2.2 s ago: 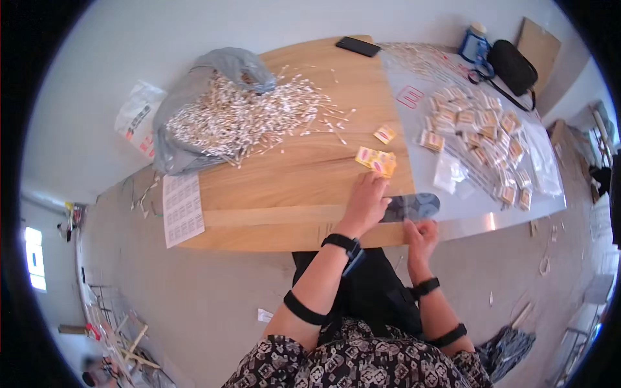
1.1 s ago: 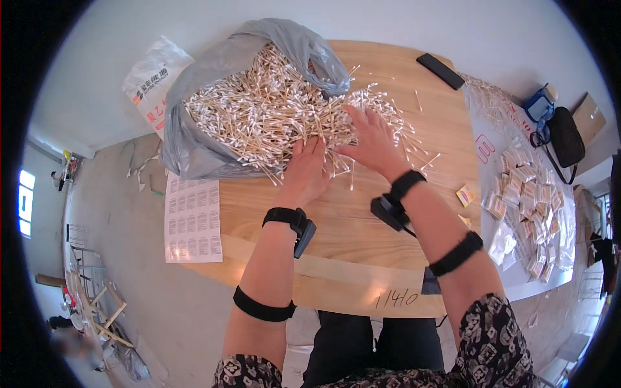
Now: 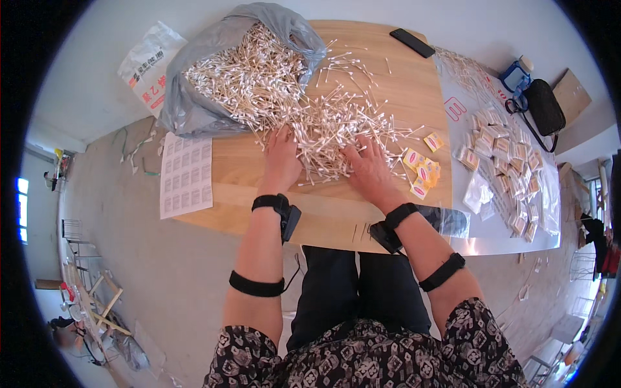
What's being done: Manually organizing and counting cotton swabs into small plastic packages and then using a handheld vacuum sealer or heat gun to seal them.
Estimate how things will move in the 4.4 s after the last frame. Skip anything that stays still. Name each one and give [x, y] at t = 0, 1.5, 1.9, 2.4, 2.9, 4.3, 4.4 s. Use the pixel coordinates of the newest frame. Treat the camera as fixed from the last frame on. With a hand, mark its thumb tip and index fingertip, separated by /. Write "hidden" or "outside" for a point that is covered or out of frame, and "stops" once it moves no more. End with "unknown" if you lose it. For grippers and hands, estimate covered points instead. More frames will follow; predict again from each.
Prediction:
small row of aligned cotton swabs: hidden hidden [349, 213] [358, 212] [360, 209] [366, 213] [366, 213]
left hand: [298, 157]/[295, 138] [343, 208]/[342, 194] [330, 182]/[330, 169] [348, 217]/[349, 205] [360, 219]/[346, 189] [360, 226]/[361, 201] [360, 226]/[360, 201]
right hand: [354, 170]/[344, 149] [358, 185]/[361, 180] [364, 211]/[366, 200] [363, 184]/[365, 180] [365, 189]/[368, 185] [393, 197]/[395, 189] [398, 190]/[400, 184]

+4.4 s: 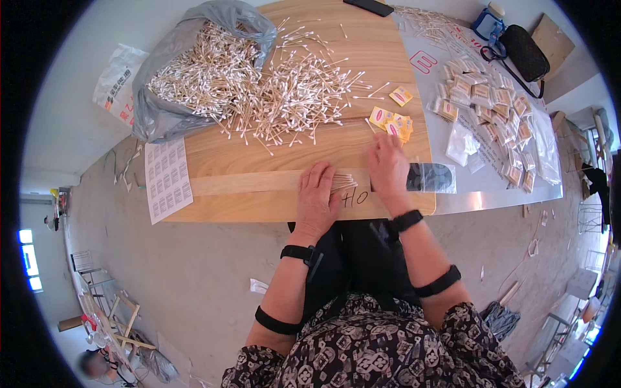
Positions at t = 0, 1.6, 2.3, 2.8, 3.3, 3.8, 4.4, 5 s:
left hand: [337, 195]/[332, 169] [340, 193]/[326, 165] [319, 172]/[311, 149] [333, 191]/[329, 168] [355, 189]/[331, 158] [354, 195]/[334, 161] [357, 195]/[336, 158] [331, 175]/[318, 154]
right hand: [370, 152]/[372, 145] [355, 142]/[356, 142] [353, 169]/[354, 154] [369, 171]/[375, 171] [367, 178]/[372, 182] [358, 164]/[357, 165] [365, 191]/[370, 192] [361, 171]/[361, 157]

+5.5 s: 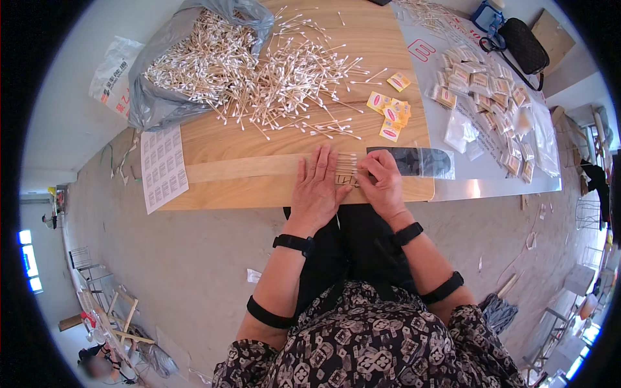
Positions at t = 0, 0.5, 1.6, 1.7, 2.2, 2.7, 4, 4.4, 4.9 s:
left hand: [347, 187]/[334, 151] [341, 184]/[331, 152] [336, 187]/[327, 150] [337, 187]/[328, 151] [337, 187]/[328, 150] [337, 188]/[327, 153] [317, 166]/[313, 146] [317, 167]/[313, 147] [323, 169]/[321, 153]
right hand: [359, 177]/[361, 166] [356, 179]/[357, 166] [354, 180]/[358, 172] [354, 181]/[358, 171] [353, 176]/[357, 161] [351, 175]/[354, 158] [345, 135]/[347, 132] [342, 134]/[346, 129] [342, 126]/[347, 123]

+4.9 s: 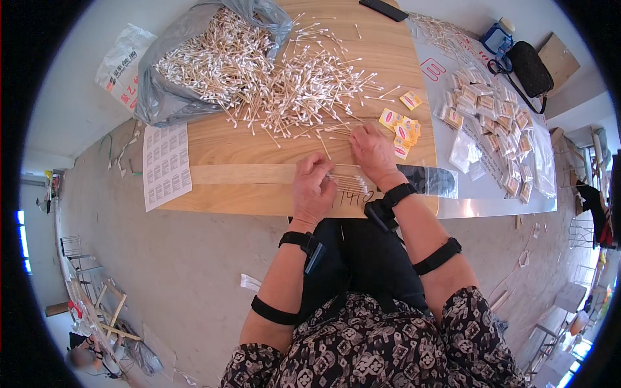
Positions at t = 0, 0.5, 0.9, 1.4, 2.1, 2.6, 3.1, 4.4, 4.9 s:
small row of aligned cotton swabs: [348, 183] [348, 183] [348, 183] [348, 183] [347, 179] [342, 175] stops
left hand: [330, 181]/[330, 165] [331, 181]/[330, 165] [321, 177]/[318, 156] [324, 176]/[318, 154] [330, 173]/[328, 154] [321, 161]/[318, 146] [318, 162]/[317, 144] unknown
right hand: [352, 139]/[357, 137] [355, 143]/[358, 141] [346, 152]/[352, 153] [346, 130]/[350, 130] [368, 165]/[367, 152] [362, 152]/[360, 138] [368, 164]/[367, 155] [357, 181]/[358, 175] [357, 181]/[358, 176]

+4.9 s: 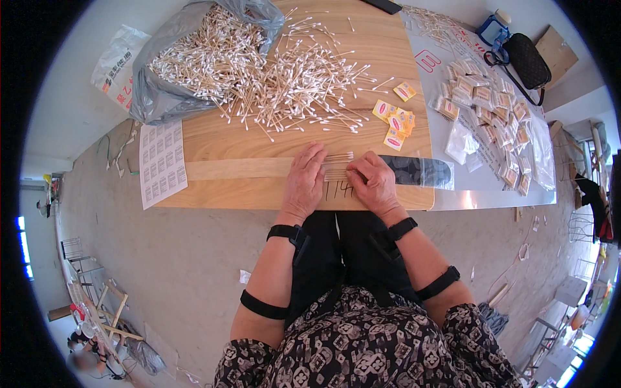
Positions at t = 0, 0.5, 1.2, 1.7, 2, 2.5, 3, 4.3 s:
right hand: [352, 174]/[352, 168] [350, 172]/[349, 159] [349, 171]/[351, 158] [350, 132]/[351, 128] [348, 130]/[349, 128] [344, 135]/[348, 135] [343, 134]/[345, 132] [361, 153]/[362, 151]

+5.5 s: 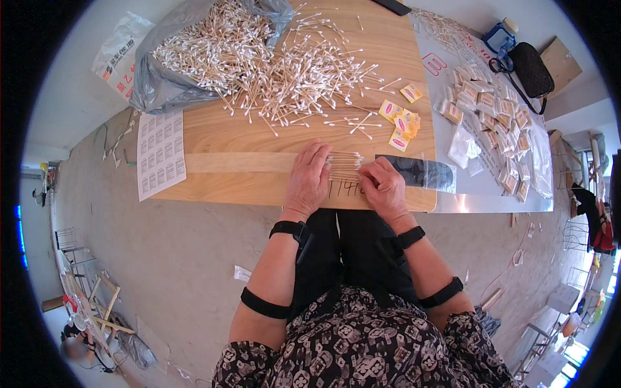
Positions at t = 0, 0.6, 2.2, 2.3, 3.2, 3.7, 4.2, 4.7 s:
small row of aligned cotton swabs: [344, 166] [344, 167] [350, 171] [350, 171] [349, 169] [346, 173] [391, 170] [396, 173]
left hand: [327, 165]/[328, 147] [327, 166]/[328, 147] [335, 171]/[336, 155] [335, 171]/[336, 155] [338, 170]/[339, 151] [335, 158]/[334, 141] [385, 157]/[383, 140] [391, 190]/[393, 159]
right hand: [362, 177]/[363, 173] [360, 175]/[361, 168] [370, 134]/[372, 130] [371, 132]/[372, 129] [353, 132]/[354, 130] [366, 160]/[363, 146] [405, 158]/[403, 145] [402, 183]/[403, 161]

